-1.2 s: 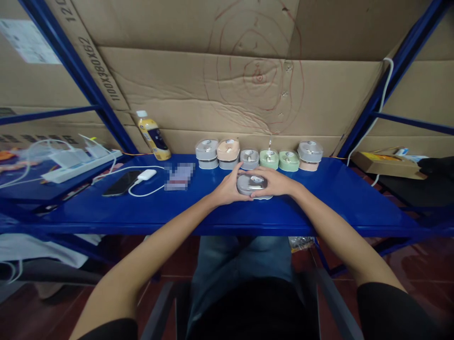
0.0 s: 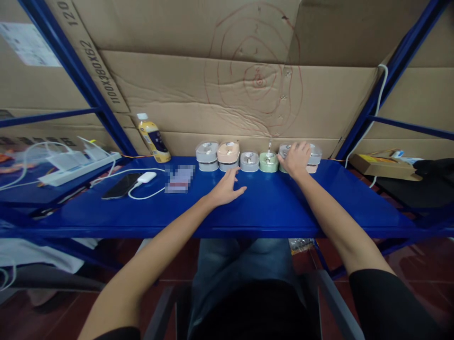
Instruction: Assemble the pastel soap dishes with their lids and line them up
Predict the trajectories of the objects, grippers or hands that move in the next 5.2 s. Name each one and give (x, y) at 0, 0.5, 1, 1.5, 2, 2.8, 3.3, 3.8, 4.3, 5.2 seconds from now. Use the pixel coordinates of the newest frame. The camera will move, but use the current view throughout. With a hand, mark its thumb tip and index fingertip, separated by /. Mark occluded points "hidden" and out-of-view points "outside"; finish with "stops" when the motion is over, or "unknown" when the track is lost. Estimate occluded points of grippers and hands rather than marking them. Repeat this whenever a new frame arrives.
gray soap dish: (250, 161) (246, 161) (252, 182) (253, 187) (243, 172) (255, 188) (255, 188) (253, 184) (252, 184) (269, 151)
clear soap dish lid: hidden hidden (248, 177) (275, 163) (279, 163) (257, 181) (253, 184) (253, 179) (252, 179) hidden
left hand: (246, 188)/(242, 169) (243, 185)/(240, 168) (248, 193)/(242, 164) (251, 196)/(252, 189) (241, 180)/(239, 177) (250, 203)/(244, 164) (247, 202)/(248, 173) (245, 197)/(246, 171) (246, 198)/(247, 175) (277, 155)/(262, 146)
right hand: (277, 153)/(294, 145) (242, 175)/(247, 158) (243, 190)/(245, 171) (270, 173)/(269, 158) (272, 163)/(272, 158) (257, 194)/(247, 173) (255, 198)/(244, 173) (304, 134)/(289, 147) (293, 141)/(284, 156) (326, 131)/(306, 142)

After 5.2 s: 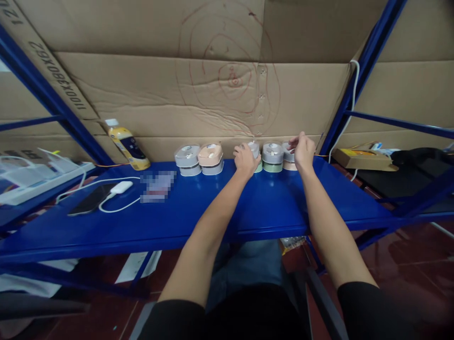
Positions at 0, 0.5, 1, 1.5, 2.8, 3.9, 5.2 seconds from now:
peach soap dish: (210, 155) (210, 155) (214, 154) (234, 190) (232, 184) (235, 190) (238, 180)
clear soap dish lid: hidden hidden hidden (241, 182) (265, 163) (237, 185) (241, 176)
left hand: (261, 155)/(246, 146) (245, 154)/(233, 144) (220, 160)/(218, 148) (231, 203)/(240, 183) (229, 194)/(232, 184) (236, 206)/(227, 170) (220, 177)/(209, 166)
right hand: (305, 128)/(288, 140) (300, 128)/(286, 144) (289, 132)/(281, 148) (240, 199)/(234, 169) (259, 155)/(261, 164) (236, 201)/(230, 177) (236, 195)/(254, 186)

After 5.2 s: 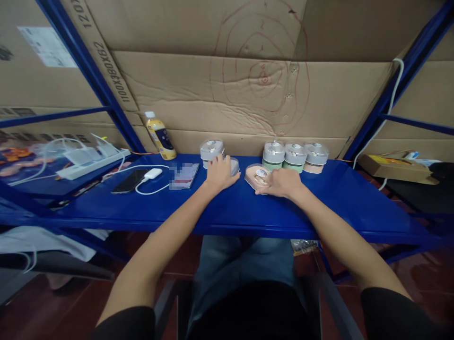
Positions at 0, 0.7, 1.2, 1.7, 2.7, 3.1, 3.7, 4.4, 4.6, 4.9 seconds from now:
peach soap dish: (258, 178) (243, 167) (246, 160) (256, 162) stops
gray soap dish: (230, 167) (224, 169) (230, 174) (251, 185) (238, 169) (257, 186) (259, 188) (260, 188) (258, 184) (243, 148)
clear soap dish lid: hidden hidden hidden (251, 181) (290, 174) (290, 173) (260, 184) (260, 181) (257, 178) hidden
left hand: (239, 173)/(229, 161) (232, 177)/(219, 166) (236, 181)/(225, 168) (250, 201)/(253, 170) (233, 173)/(233, 173) (250, 196)/(251, 189) (256, 203)/(255, 166) (253, 202)/(260, 175) (249, 195)/(255, 170) (247, 158)/(234, 141)
right hand: (254, 192)/(272, 185) (249, 176)/(250, 165) (251, 166)/(251, 159) (251, 200)/(246, 170) (282, 162)/(279, 165) (280, 165)/(279, 165) (257, 201)/(251, 176) (266, 171)/(256, 174) (276, 161)/(264, 168) (298, 148)/(281, 155)

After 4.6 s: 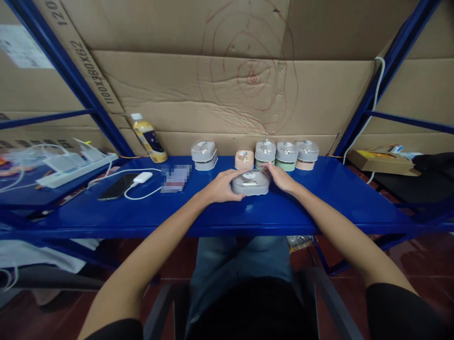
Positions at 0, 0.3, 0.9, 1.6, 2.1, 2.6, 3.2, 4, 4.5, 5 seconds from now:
gray soap dish: (250, 183) (235, 148) (247, 150) stops
gray soap dish: (204, 151) (204, 151) (204, 151) (205, 147) (250, 183) (247, 188) (230, 167) (250, 191) (247, 190) (222, 173)
clear soap dish lid: hidden hidden hidden hidden (250, 179) (268, 167) (275, 163) (253, 183) (249, 185) hidden
left hand: (242, 195)/(248, 170) (239, 158)/(226, 141) (251, 157)/(235, 141) (211, 151)/(198, 143) (245, 196)/(250, 172) (241, 199)/(247, 181) (228, 175)/(227, 171) (246, 207)/(242, 168) (241, 206)/(243, 177) (224, 184)/(214, 168)
right hand: (268, 159)/(257, 168) (288, 146)/(273, 154) (282, 149)/(271, 160) (280, 152)/(271, 161) (252, 197)/(250, 161) (265, 174)/(265, 162) (272, 165)/(271, 159) (253, 198)/(247, 173) (250, 200)/(246, 171) (264, 167)/(256, 167)

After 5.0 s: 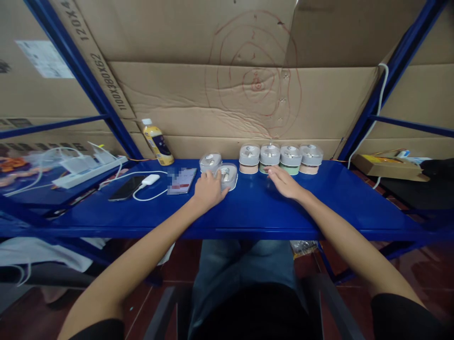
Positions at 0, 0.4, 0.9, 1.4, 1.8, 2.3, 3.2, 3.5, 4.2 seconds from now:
gray soap dish: (226, 177) (229, 164) stops
gray soap dish: (210, 162) (207, 164) (210, 166) (242, 194) (253, 193) (250, 186) (255, 193) stops
clear soap dish lid: hidden hidden hidden (242, 189) (254, 187) (277, 163) (277, 163) (267, 175) (255, 191)
left hand: (228, 187)/(219, 171) (233, 171)/(224, 156) (219, 173)/(210, 164) (239, 208)/(239, 188) (250, 210)/(246, 175) (245, 195)/(247, 188) (252, 205)/(254, 192) (253, 210)/(249, 178) (251, 211)/(249, 181)
right hand: (268, 171)/(260, 171) (267, 172)/(259, 173) (266, 173)/(258, 176) (256, 206)/(251, 171) (256, 201)/(252, 175) (274, 166)/(272, 158) (274, 166)/(272, 157) (266, 183)/(264, 167) (261, 207)/(250, 184)

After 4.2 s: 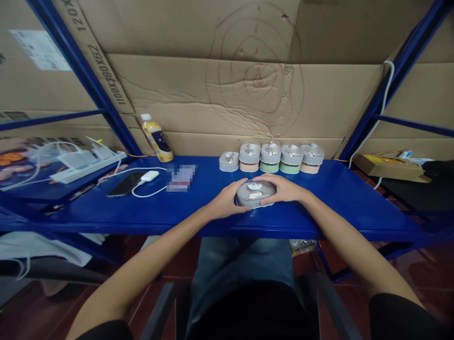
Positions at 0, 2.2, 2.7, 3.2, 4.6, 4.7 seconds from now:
gray soap dish: (229, 161) (210, 166) stops
gray soap dish: (255, 194) (208, 152) stops
gray soap dish: (312, 154) (288, 153) (299, 153) hidden (226, 174) (221, 175)
peach soap dish: (310, 168) (286, 167) (288, 161) stops
clear soap dish lid: hidden (288, 149) (299, 149) hidden (282, 180) (282, 180)
left hand: (251, 209)/(249, 179) (208, 152)/(192, 145) (213, 150)/(202, 138) (254, 198)/(250, 161) (226, 180)/(223, 178) (222, 182)/(219, 178)
right hand: (261, 206)/(250, 182) (293, 151)/(295, 157) (311, 147)/(314, 150) unknown

